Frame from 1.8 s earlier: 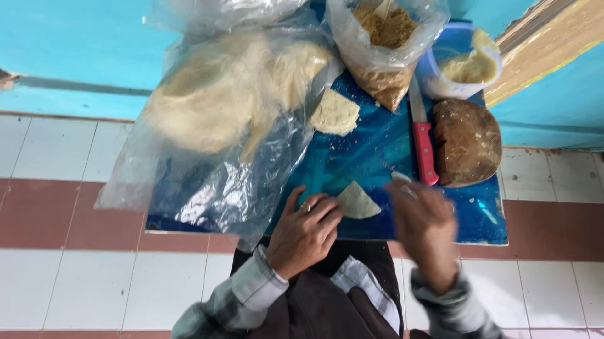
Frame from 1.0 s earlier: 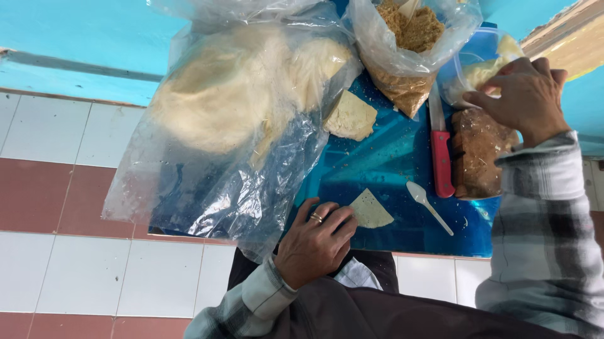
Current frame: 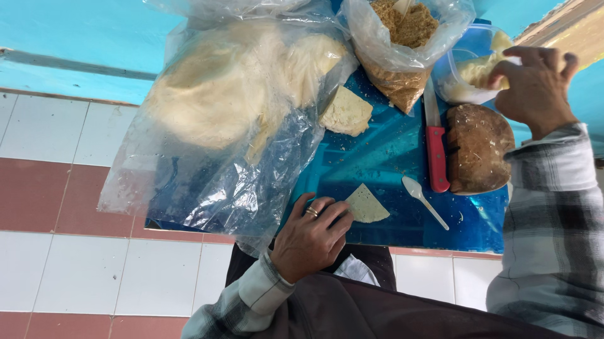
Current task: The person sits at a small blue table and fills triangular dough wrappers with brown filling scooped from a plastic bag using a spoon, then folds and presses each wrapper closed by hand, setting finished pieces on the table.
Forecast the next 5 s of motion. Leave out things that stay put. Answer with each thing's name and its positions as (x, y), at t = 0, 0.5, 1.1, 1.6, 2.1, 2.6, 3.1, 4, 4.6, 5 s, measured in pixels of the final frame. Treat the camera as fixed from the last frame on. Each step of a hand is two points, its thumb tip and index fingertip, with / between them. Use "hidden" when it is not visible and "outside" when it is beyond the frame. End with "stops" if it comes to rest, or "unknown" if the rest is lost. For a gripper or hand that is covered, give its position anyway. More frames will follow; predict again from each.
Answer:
small white plastic spoon: (423, 201) (423, 201) (423, 201) (423, 201) (423, 201) (423, 201) (423, 201) (407, 31) (442, 22) (446, 29)
right hand: (512, 103)/(492, 91) (452, 154)/(431, 135) (404, 203)/(378, 194) (402, 217)/(375, 202) (398, 213)/(370, 193) (397, 230)/(377, 215) (438, 117)/(450, 125) (430, 20)/(428, 30) (458, 22)/(454, 23) (461, 25)/(458, 25)

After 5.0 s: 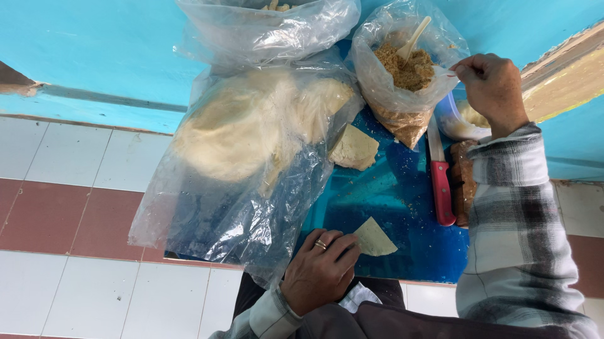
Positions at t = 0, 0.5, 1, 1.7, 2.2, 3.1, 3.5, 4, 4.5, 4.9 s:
small white plastic spoon: (445, 73) (443, 79) (397, 241) (394, 252) (445, 243) stops
triangular dough wrapper: (374, 239) (374, 238) (371, 235) (370, 236) (371, 238) (369, 233) (370, 232) (371, 228) stops
left hand: (351, 265)/(357, 250) (350, 262)/(357, 249) (350, 242)/(344, 238) (347, 239)/(340, 236) (348, 241)/(344, 238) (359, 256)/(362, 245) (356, 246)/(363, 242) (360, 237)/(360, 234) (362, 230)/(358, 224) (365, 242)/(364, 234)
right hand: (461, 68)/(458, 67) (459, 73)/(455, 73) (413, 231)/(409, 225) (410, 251)/(403, 242) (437, 244)/(447, 236) (375, 252)/(387, 241) (371, 259)/(377, 240) (372, 241)/(374, 232) (374, 250)/(372, 238) (370, 234)/(375, 225)

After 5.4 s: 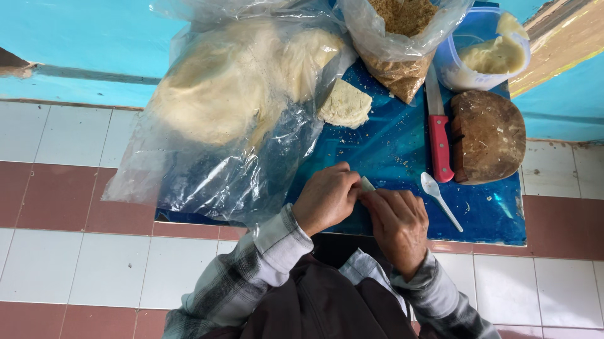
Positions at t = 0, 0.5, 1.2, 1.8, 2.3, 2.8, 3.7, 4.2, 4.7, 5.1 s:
triangular dough wrapper with small holes: hidden hidden hidden hidden hidden hidden (354, 98) (390, 105) (383, 188) (373, 186)
left hand: (359, 191)/(356, 189) (353, 193)/(360, 190) (352, 190)/(360, 185) (355, 182)/(361, 168) (351, 154)/(350, 157) (341, 152)/(337, 136) (334, 148)/(338, 108) (344, 142)/(342, 111) (370, 185)/(374, 175) (340, 174)/(344, 158)
right hand: (368, 202)/(368, 193) (369, 196)/(373, 189) (369, 197)/(372, 186) (368, 185)/(371, 167) (388, 95)/(383, 79) (333, 18)/(335, 13) (367, 83)/(365, 85) (419, 95)/(406, 98) (405, 186)/(397, 176) (380, 200)/(377, 187)

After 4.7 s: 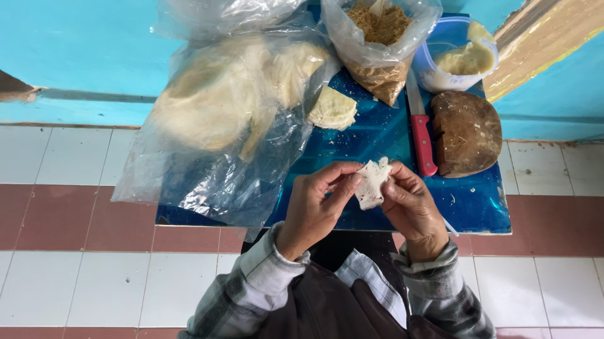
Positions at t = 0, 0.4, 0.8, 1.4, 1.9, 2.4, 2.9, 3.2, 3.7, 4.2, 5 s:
triangular dough wrapper with small holes: (372, 184) (363, 183) (356, 188) stops
left hand: (358, 179)/(362, 171) (330, 172)/(334, 157) (340, 212)/(342, 200) (343, 214)/(345, 201) stops
right hand: (393, 181)/(385, 173) (371, 196)/(367, 184) (375, 201)/(378, 184) (383, 188)/(386, 181) (447, 86)/(463, 76) (433, 161)/(420, 145) (391, 216)/(372, 200) (398, 193)/(377, 181) (389, 191)/(364, 175) (380, 195)/(360, 189) (439, 132)/(451, 131)

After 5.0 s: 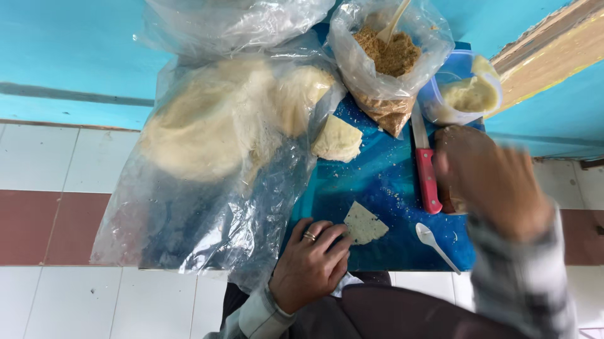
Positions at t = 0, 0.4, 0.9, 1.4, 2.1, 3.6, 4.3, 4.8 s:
small white plastic spoon: (436, 246) (440, 205) (389, 59) (413, 53) (403, 203) (441, 234) stops
left hand: (346, 255)/(350, 239) (344, 255)/(348, 240) (346, 253)/(348, 240) (344, 251)/(349, 240) (344, 248)/(345, 241) (345, 235)/(337, 229) (353, 233)/(348, 222) (345, 235)/(340, 233)
right hand: (442, 166)/(454, 166) (447, 207)/(448, 203) (394, 51)/(395, 46) (426, 47)/(420, 46) (410, 192)/(405, 186) (386, 231)/(394, 220) (376, 229)/(383, 218) (367, 237)/(372, 223)

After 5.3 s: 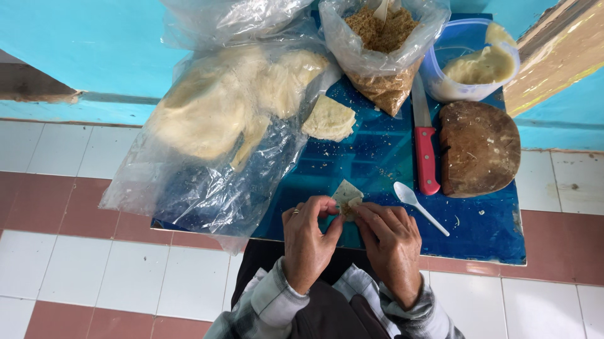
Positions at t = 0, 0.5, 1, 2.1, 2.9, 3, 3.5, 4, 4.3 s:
triangular dough wrapper with small holes: (347, 200) (348, 198) (346, 193) (347, 192) (347, 189) (347, 188) (347, 187) (345, 181) (344, 176)
left hand: (341, 217)/(333, 204) (343, 223)/(345, 201) (342, 208)/(341, 203) (342, 209)/(342, 201) (345, 207)/(344, 196) (344, 202)/(344, 195) (342, 201)/(343, 192) (344, 191)/(342, 185) (340, 178)/(341, 162)
right hand: (359, 220)/(358, 206) (354, 223)/(354, 207) (353, 206)/(358, 201) (351, 206)/(352, 200) (351, 199)/(353, 190) (351, 197)/(355, 189) (355, 196)/(353, 189) (360, 189)/(352, 181) (354, 193)/(348, 170)

